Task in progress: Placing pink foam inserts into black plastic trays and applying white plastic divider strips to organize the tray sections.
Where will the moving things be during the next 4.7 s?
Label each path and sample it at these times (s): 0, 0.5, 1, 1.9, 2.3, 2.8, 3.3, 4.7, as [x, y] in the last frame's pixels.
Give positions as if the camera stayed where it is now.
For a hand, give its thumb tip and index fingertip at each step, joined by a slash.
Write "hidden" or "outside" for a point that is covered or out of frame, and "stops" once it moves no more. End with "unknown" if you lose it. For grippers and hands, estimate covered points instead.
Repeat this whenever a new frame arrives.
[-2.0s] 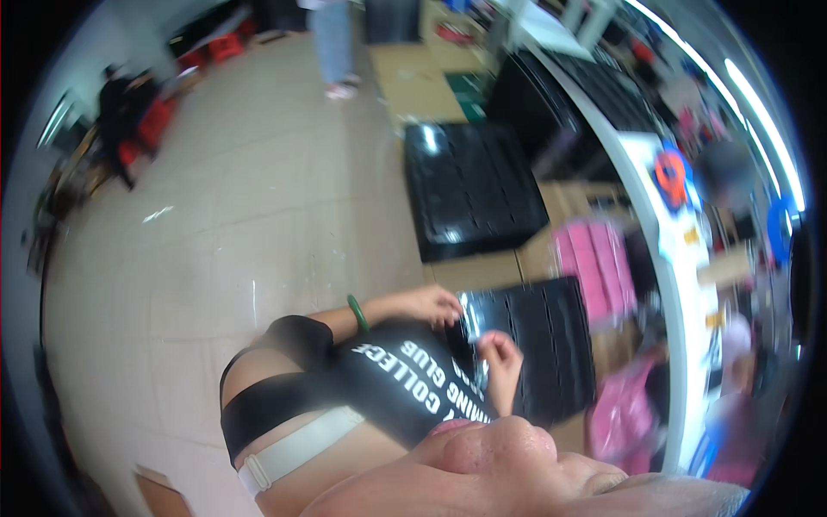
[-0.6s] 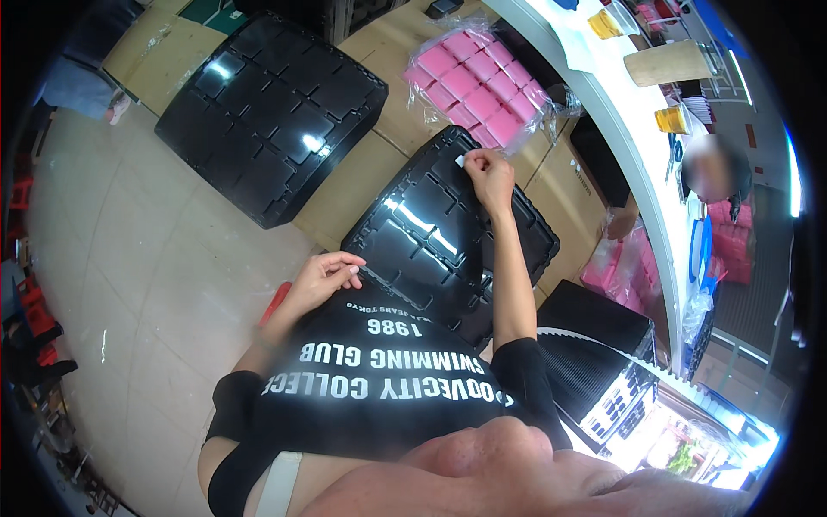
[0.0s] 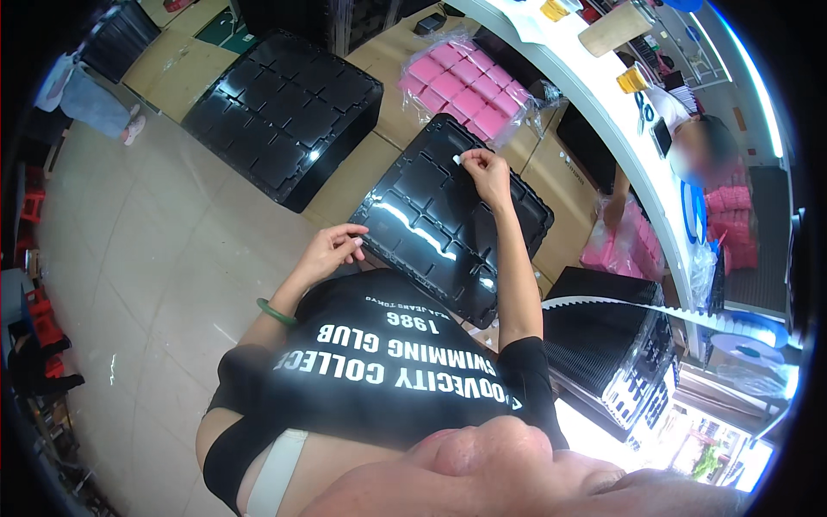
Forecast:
pink foam insert sheet: [465, 87] [465, 87] [465, 87] [465, 87] [454, 96] [448, 91] [454, 89] [457, 177]
small white tape piece: [456, 159] [478, 193] [500, 232] hidden hidden hidden hidden hidden
left hand: [360, 242]/[368, 236] [356, 246]/[364, 239] [368, 202]/[377, 198] [439, 93]/[439, 87] [431, 105]/[435, 95] [458, 114]/[468, 92] [433, 60]/[439, 57] [364, 165]/[384, 160]
right hand: [464, 160]/[464, 158] [454, 142]/[456, 140] [506, 237]/[505, 236] [509, 150]/[513, 144] [472, 144]/[476, 132] [484, 115]/[488, 115] [503, 102]/[507, 96] [479, 266]/[479, 259]

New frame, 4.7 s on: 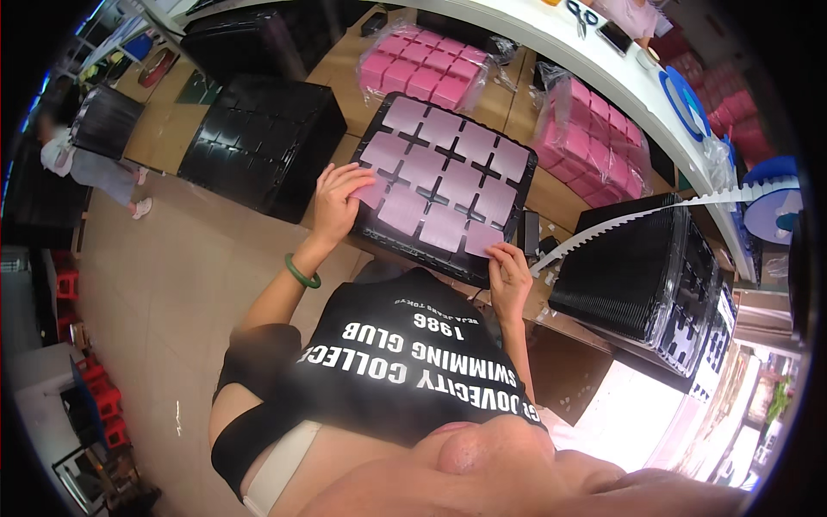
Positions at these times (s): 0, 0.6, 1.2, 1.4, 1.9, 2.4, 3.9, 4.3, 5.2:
pink foam insert sheet: [441, 177] [423, 177] [415, 180] [413, 180] [405, 177] [406, 186] [412, 166] [408, 168] [397, 164]
left hand: [353, 191]/[371, 181] [350, 196]/[365, 185] [343, 195]/[351, 184] [337, 195]/[344, 184] [322, 195]/[330, 186] [320, 209]/[339, 191] [376, 190]/[384, 175] [400, 160]/[406, 137] [372, 117]/[379, 101]
right hand: [493, 259]/[490, 251] [488, 256]/[485, 248] [473, 246]/[470, 237] [474, 245]/[471, 236] [468, 249]/[467, 241] [476, 277]/[468, 258] [451, 210]/[443, 194] [453, 163]/[447, 150] [487, 155]/[479, 142]

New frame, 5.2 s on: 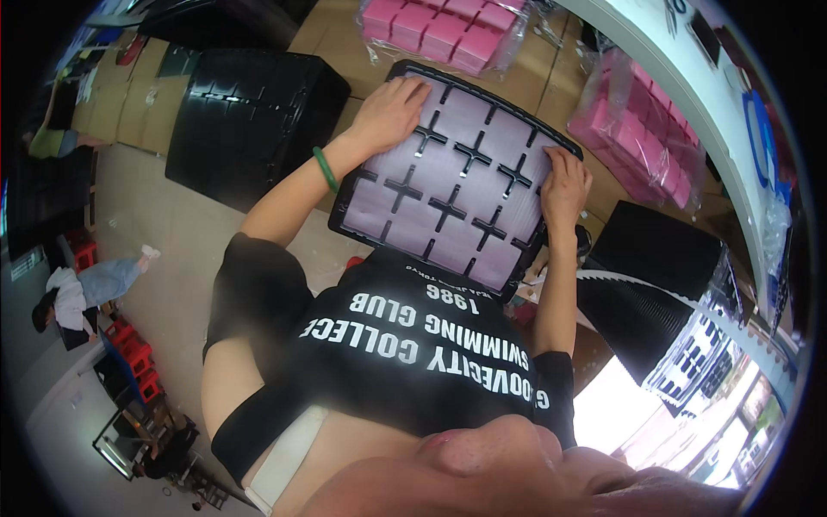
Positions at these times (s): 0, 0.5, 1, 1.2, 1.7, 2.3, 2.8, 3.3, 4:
left hand: [420, 113]/[428, 93] [396, 145]/[400, 115] [360, 243]/[365, 222] [357, 234]/[360, 211] [393, 239]/[394, 229] [374, 234]/[371, 218] [359, 211]/[354, 198] [351, 216]/[351, 202] [395, 168]/[401, 139]
right hand: [551, 170]/[544, 154] [549, 206]/[544, 186] [493, 278]/[498, 271] [499, 274]/[508, 264] [509, 265]/[550, 252] [504, 260]/[530, 249] [506, 260]/[524, 250] [497, 263]/[526, 251] [523, 214]/[545, 195]

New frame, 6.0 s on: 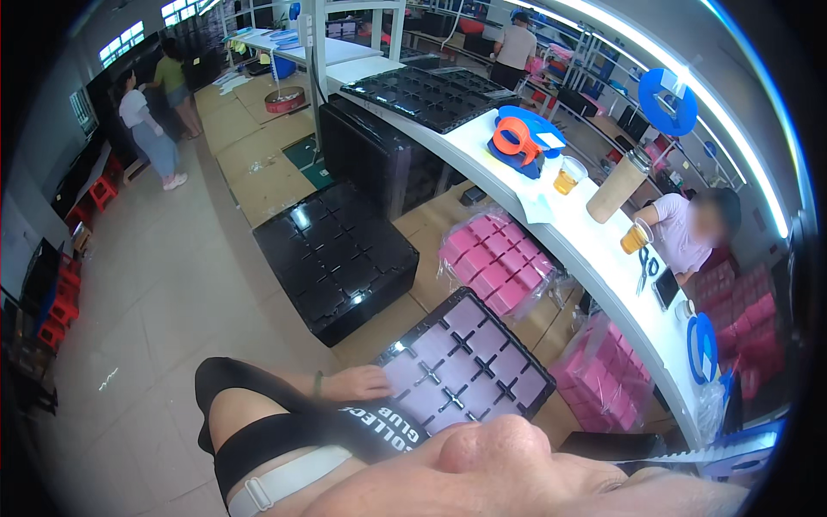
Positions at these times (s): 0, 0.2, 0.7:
left hand: [376, 397]/[394, 390] [388, 404]/[396, 394] [403, 397]/[395, 385]

